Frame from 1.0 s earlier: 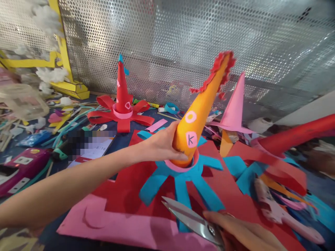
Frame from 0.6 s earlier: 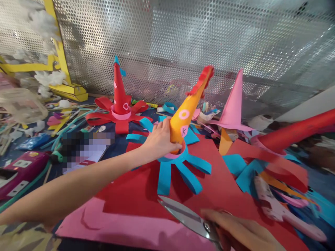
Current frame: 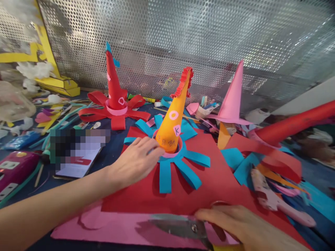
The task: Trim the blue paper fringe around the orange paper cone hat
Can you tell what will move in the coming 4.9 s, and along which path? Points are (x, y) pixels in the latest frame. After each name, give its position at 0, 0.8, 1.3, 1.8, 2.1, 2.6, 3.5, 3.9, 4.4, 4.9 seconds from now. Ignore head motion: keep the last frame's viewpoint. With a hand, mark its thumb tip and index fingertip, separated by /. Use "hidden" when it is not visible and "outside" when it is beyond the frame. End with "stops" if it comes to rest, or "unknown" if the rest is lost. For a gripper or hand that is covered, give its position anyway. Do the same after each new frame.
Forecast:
orange paper cone hat with blue fringe: (169, 141) (177, 127) (175, 125) (175, 127) (174, 127) (177, 127) (179, 122) (168, 118) (169, 120) (170, 119)
scissors with yellow and red handles: (195, 229) (170, 191) stops
left hand: (156, 155)/(161, 155) (167, 130)/(170, 130) unknown
right hand: (221, 244)/(197, 219) (188, 205)/(172, 186) (174, 133)/(172, 144) (166, 128)/(171, 139) (166, 128)/(171, 140) (167, 129)/(172, 142) (165, 131)/(163, 136) (187, 140)/(179, 141) (196, 143)/(178, 133) (195, 143)/(179, 136)

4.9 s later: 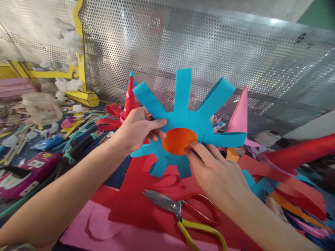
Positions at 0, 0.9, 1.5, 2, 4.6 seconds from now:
left hand: (167, 122)/(165, 122) (169, 122)/(165, 121) (170, 122)/(167, 120) (171, 123)/(165, 121) (166, 168)/(176, 165)
right hand: (203, 160)/(187, 152) (167, 152)/(165, 154) (161, 148)/(162, 149) (164, 149)/(165, 150) (192, 197)/(188, 189)

